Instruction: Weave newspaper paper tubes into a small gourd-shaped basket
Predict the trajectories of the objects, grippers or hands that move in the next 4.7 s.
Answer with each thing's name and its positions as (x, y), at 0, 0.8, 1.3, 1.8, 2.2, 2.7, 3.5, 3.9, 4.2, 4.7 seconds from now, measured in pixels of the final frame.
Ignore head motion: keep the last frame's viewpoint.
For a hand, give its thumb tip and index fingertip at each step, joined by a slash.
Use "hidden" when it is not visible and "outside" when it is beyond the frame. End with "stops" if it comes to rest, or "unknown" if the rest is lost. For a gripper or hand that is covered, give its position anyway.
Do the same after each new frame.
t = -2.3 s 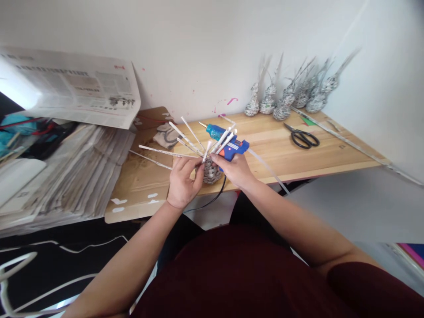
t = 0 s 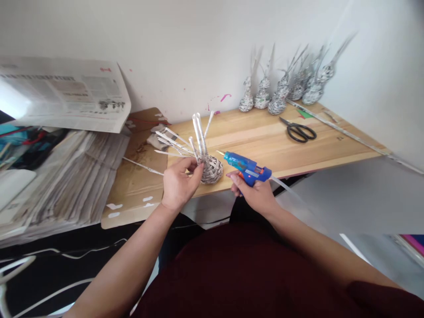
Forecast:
blue hot glue gun: (248, 169) (233, 177) (232, 166) (223, 154) (221, 162) (248, 158) (224, 152) (225, 151) (225, 151) (244, 148)
right hand: (230, 174)/(229, 178) (227, 184)/(231, 182) (226, 177)/(230, 177) (219, 170)/(237, 167) (222, 173)/(232, 167) (229, 165)/(231, 168) (208, 162)/(213, 157) (208, 165)/(211, 160) (208, 166)/(212, 158) (222, 158)/(228, 155)

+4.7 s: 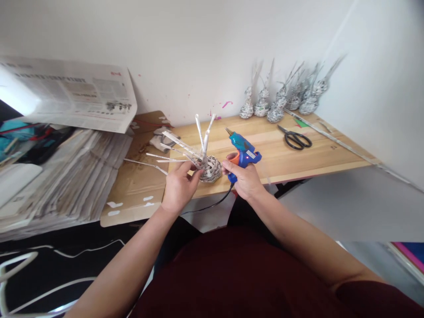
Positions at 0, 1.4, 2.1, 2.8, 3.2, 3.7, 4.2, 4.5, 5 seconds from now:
blue hot glue gun: (244, 152) (240, 149) (257, 162) (253, 157) (249, 153) (254, 158) (252, 156) (250, 155) (255, 146)
left hand: (201, 170)/(198, 170) (206, 175)/(201, 166) (207, 171)/(209, 166) (210, 166)/(213, 164) (207, 163)/(212, 163) (209, 162)/(207, 153) (210, 162)/(210, 160) (209, 159)/(210, 159) (211, 157)/(210, 157)
right hand: (223, 161)/(229, 158) (221, 156)/(225, 157) (237, 162)/(238, 165) (229, 159)/(229, 159) (228, 157)/(227, 157) (232, 160)/(231, 162) (229, 157)/(229, 159) (227, 157)/(228, 158) (232, 150)/(233, 151)

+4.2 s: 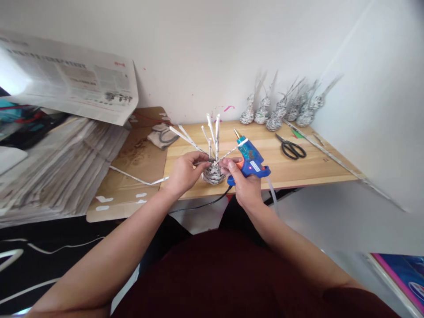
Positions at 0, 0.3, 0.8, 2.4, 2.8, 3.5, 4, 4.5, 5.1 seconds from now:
woven newspaper basket with splayed spokes: (214, 171) (213, 172) (212, 168) (223, 113) (243, 160) (246, 164) (249, 163) (249, 162) (246, 164)
blue hot glue gun: (252, 161) (250, 160) (256, 152) hidden (139, 173) stops
left hand: (209, 163)/(209, 161) (208, 160)/(209, 161) (210, 158)/(209, 158) (229, 95)/(223, 94) (247, 147)/(243, 150) (243, 153)/(247, 154) (243, 161)/(245, 157) (245, 177)/(256, 173) (241, 161)/(246, 154)
right hand: (229, 160)/(228, 162) (227, 160)/(228, 161) (233, 153)/(233, 155) (153, 176)/(154, 178) (251, 160)/(247, 155) (253, 157)/(251, 151) (257, 154)/(255, 154) (259, 156)/(257, 156) (258, 160)/(255, 158)

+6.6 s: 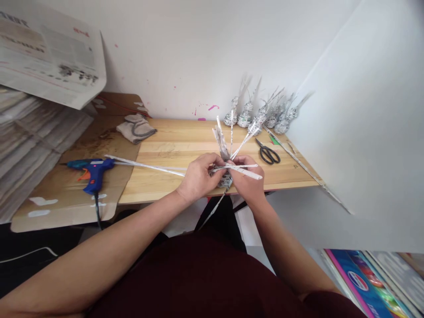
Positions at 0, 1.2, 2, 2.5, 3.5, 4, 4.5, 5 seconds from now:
woven newspaper basket with splayed spokes: (223, 174) (223, 175) (221, 176) (217, 177) (211, 175) (211, 175) stops
right hand: (227, 163)/(231, 163) (230, 162)/(238, 164) (226, 165)/(229, 165) (222, 171)/(221, 168) (219, 167)/(214, 166) (219, 167)/(215, 168) (220, 167)/(215, 167) (215, 171)/(213, 169)

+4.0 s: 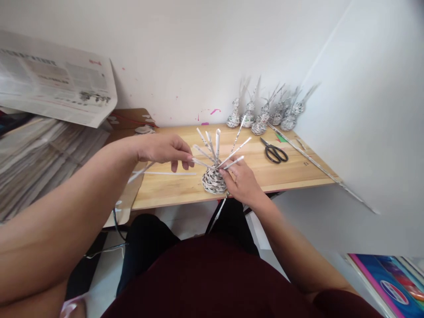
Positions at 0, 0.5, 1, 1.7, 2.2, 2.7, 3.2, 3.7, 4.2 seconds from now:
woven newspaper basket with splayed spokes: (214, 178) (214, 180) (214, 181) (219, 184) (221, 186) (219, 186) (221, 187) (218, 183) (217, 183)
left hand: (192, 161)/(191, 168) (214, 170)/(216, 170) (213, 171)/(214, 170) (216, 175)/(216, 172) (218, 181)/(217, 173) (220, 173)/(224, 167) (219, 168)/(222, 171) (211, 166)/(210, 169) (214, 171)/(210, 174)
right hand: (222, 170)/(218, 172) (223, 170)/(218, 170) (218, 174)/(216, 173) (221, 170)/(219, 170) (223, 177)/(223, 178) (224, 176)/(220, 175) (224, 176)/(221, 176) (223, 173)/(220, 174) (218, 175)/(215, 172)

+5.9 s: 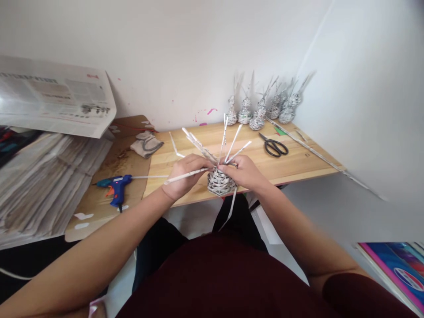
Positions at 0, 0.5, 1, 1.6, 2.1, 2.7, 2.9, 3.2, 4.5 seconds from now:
woven newspaper basket with splayed spokes: (221, 180) (221, 182) (223, 181) (221, 185) (214, 180) (210, 184) stops
left hand: (210, 170)/(213, 170) (215, 167)/(214, 168) (219, 166)/(217, 165) (220, 172)/(217, 170) (208, 171)/(204, 170) (203, 181)/(200, 180) (205, 183)/(203, 180) (205, 179)/(204, 176) (211, 177)/(209, 179)
right hand: (219, 167)/(217, 169) (219, 167)/(217, 169) (224, 164)/(220, 165) (225, 173)/(228, 164) (225, 167)/(216, 169) (220, 185)/(215, 175) (213, 181)/(208, 172) (218, 181)/(213, 171) (256, 173)/(256, 181)

